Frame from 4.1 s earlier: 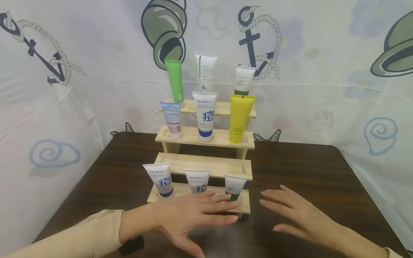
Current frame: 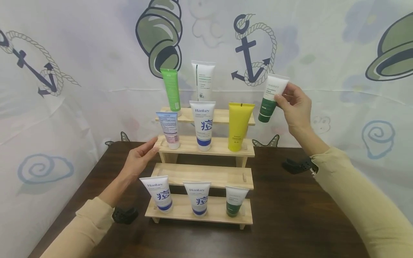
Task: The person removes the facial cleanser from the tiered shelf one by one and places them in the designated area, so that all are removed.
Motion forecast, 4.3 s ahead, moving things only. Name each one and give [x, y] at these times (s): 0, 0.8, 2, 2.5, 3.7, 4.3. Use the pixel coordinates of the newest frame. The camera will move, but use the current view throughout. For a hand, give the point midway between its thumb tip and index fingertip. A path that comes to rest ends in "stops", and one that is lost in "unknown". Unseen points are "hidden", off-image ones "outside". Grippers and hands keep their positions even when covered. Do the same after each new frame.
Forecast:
short white and dark green tube: [272, 97] [291, 135] [274, 163] [273, 165] stops
right hand: [271, 90] [290, 128] [272, 154] [271, 155] [269, 159] [270, 160]

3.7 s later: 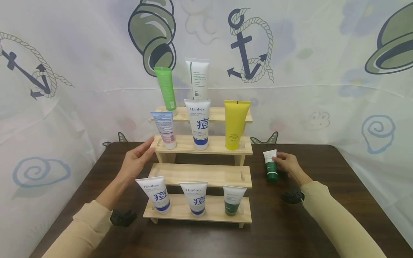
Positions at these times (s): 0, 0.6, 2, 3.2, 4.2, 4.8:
right hand: [268, 156] [269, 157] [278, 148] [247, 77] [201, 67] [199, 70]

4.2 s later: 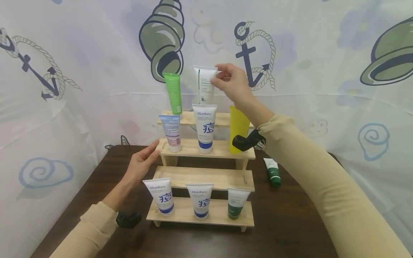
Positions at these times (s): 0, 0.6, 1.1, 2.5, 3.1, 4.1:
tall white tube with green cap: [205, 90] [206, 90] [206, 90] [241, 59] [290, 63] [307, 142]
right hand: [208, 74] [206, 77] [205, 79] [248, 46] [301, 50] [309, 127]

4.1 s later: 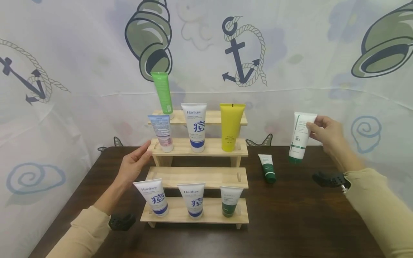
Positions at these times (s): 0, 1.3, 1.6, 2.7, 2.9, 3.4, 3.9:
tall white tube with green cap: [301, 137] [289, 167] stops
right hand: [302, 122] [286, 151] [285, 152] [283, 155] [283, 155] stops

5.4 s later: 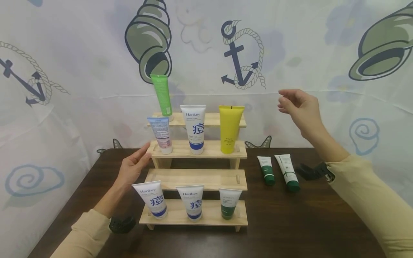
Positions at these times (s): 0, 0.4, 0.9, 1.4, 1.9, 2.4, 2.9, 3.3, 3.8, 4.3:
bright green tube: [163, 97] [163, 97] [163, 97] [163, 97] [163, 97] [164, 97] [164, 97] [164, 97] [168, 93] [188, 77]
right hand: [274, 97] [241, 80] [197, 75] [170, 78] [164, 81] [159, 82] [158, 84] [159, 84] [164, 79] [187, 63]

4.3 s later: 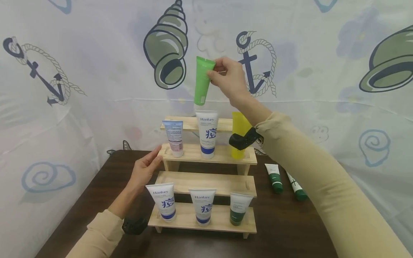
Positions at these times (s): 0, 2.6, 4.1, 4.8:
bright green tube: [203, 83] hidden [310, 174] [312, 178]

